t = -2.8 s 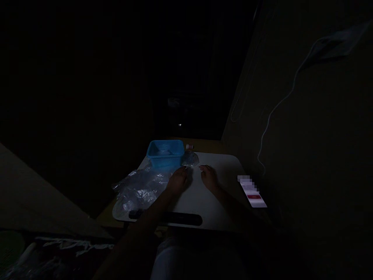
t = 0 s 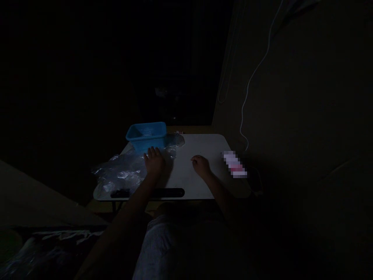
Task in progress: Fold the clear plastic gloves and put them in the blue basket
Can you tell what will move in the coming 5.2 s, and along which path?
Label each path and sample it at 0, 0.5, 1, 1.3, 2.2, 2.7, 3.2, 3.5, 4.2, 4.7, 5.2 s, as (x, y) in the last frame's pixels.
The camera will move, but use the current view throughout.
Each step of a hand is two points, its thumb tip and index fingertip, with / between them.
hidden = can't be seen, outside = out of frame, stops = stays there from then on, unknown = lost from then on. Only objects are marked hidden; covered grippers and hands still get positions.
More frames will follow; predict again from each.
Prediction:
clear plastic glove: hidden hidden (158, 161) (173, 164) (193, 162) (194, 168) stops
right hand: (194, 161)/(189, 161) (194, 161)/(190, 161) (194, 161)/(190, 161) (195, 160)/(190, 159) (205, 160)/(203, 154) (206, 159)/(203, 155) (208, 155)/(205, 153) (201, 160)/(199, 157) (206, 155)/(204, 157) (207, 155)/(205, 157) (209, 155)/(207, 156)

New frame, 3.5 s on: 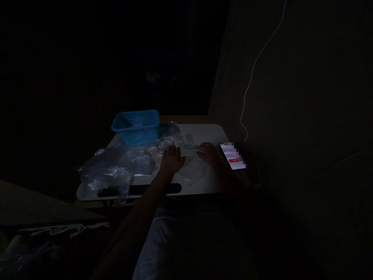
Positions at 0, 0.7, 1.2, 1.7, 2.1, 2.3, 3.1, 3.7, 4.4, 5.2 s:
smartphone with lit screen: (233, 156) (233, 156) (233, 156) (233, 156) (233, 156) (233, 156) (233, 156) (233, 156) (236, 157) (227, 152)
right hand: (198, 152)/(196, 149) (203, 147)/(201, 148) (204, 147)/(201, 149) (206, 146)/(204, 147) (208, 147)/(204, 144) (209, 149)/(204, 147) (206, 164)/(204, 166) (210, 164)/(212, 162) (214, 157)/(218, 147) (218, 150)/(223, 143)

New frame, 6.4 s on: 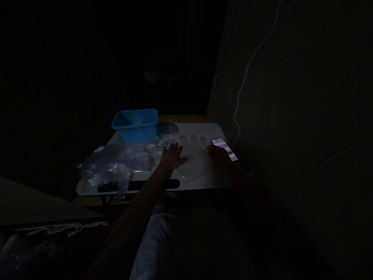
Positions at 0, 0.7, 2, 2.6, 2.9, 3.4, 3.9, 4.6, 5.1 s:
left hand: (187, 157)/(182, 146) (181, 150)/(181, 143) (181, 151)/(180, 146) (179, 150)/(180, 147) (179, 150)/(180, 147) (183, 154)/(184, 148) (187, 158)/(190, 151) (189, 161)/(192, 153) (189, 161)/(192, 152)
right hand: (209, 153)/(205, 150) (195, 162)/(190, 157) (203, 147)/(202, 141) (204, 150)/(199, 143) (203, 151)/(197, 148) (202, 151)/(195, 151) (201, 149)/(197, 152) (204, 148)/(199, 147) (209, 157)/(204, 155)

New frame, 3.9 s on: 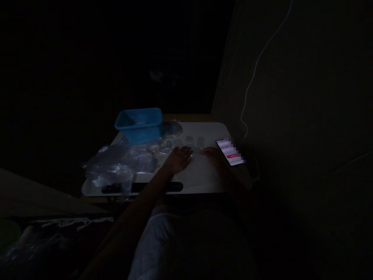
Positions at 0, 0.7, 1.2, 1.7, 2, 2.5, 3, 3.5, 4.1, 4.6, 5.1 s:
clear plastic glove: (194, 159) (195, 159) (196, 160) (195, 161) (194, 160) (195, 160) (193, 163) (195, 165) (197, 167) (198, 158) (196, 152)
left hand: (190, 159)/(194, 152) (192, 162)/(195, 153) (193, 162)/(195, 153) (193, 161)/(196, 149) (182, 150)/(183, 146) (181, 156)/(183, 156) (176, 177)/(182, 172) (183, 194)/(186, 188) (181, 186)/(182, 184) (182, 154)/(182, 155) (180, 139)/(179, 141)
right hand: (205, 150)/(201, 153) (208, 149)/(203, 148) (214, 159)/(208, 156) (212, 157)/(207, 150) (208, 152)/(204, 145) (211, 156)/(205, 149) (213, 173)/(207, 168) (212, 192)/(210, 185) (214, 182)/(212, 183) (214, 152)/(211, 150) (208, 156)/(208, 148)

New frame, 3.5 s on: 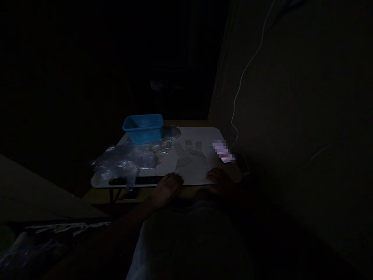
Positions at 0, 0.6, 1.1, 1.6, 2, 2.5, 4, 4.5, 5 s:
clear plastic glove: (191, 162) (193, 163) (194, 156) (192, 151) (194, 151) (193, 155) stops
left hand: (181, 187)/(184, 182) (179, 179)/(180, 178) (180, 151)/(180, 153) (179, 140)/(178, 142) (183, 154)/(179, 149) (184, 160)/(180, 156) (178, 163)/(176, 157) (182, 165)/(185, 155) (194, 175)/(195, 169)
right hand: (207, 186)/(205, 180) (208, 176)/(207, 178) (207, 150)/(206, 149) (203, 155)/(204, 148) (204, 152)/(204, 153) (205, 155)/(205, 149) (205, 157)/(205, 151) unknown

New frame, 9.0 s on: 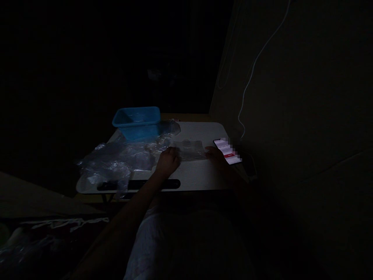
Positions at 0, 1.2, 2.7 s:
right hand: (206, 153)/(204, 148) (205, 153)/(204, 150) (183, 173)/(182, 163)

